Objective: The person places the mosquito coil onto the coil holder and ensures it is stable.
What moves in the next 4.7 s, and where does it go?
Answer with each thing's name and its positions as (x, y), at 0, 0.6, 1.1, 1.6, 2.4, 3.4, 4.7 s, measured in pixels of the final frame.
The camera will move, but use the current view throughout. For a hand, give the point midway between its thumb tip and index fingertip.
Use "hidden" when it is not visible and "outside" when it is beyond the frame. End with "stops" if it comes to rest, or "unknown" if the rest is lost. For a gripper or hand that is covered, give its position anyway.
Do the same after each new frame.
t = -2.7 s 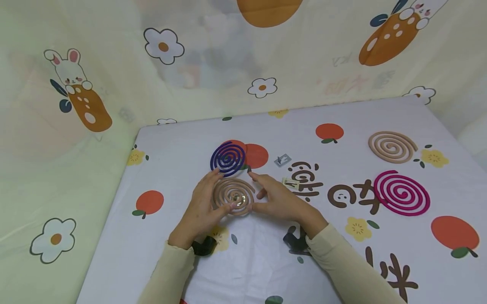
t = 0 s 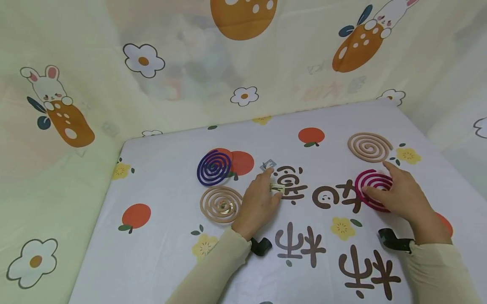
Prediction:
magenta mosquito coil: (377, 189) (375, 190) (374, 198) (368, 206) (359, 208) (348, 204) (321, 196)
small gold metal coil holder: (277, 189) (279, 192) (280, 194) (284, 201) stops
left hand: (283, 179) (282, 184) (286, 191) (288, 195) (284, 207) (286, 211) (288, 213)
right hand: (378, 174) (378, 184) (377, 187) (375, 193) (373, 200) (363, 189) (330, 180)

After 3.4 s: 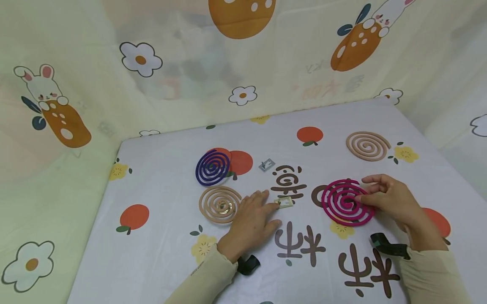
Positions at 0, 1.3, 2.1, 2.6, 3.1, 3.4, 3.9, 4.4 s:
magenta mosquito coil: (348, 203) (320, 195) (296, 193) (293, 193) (289, 195) (288, 195) stops
right hand: (361, 187) (329, 179) (307, 177) (304, 177) (300, 180) stops

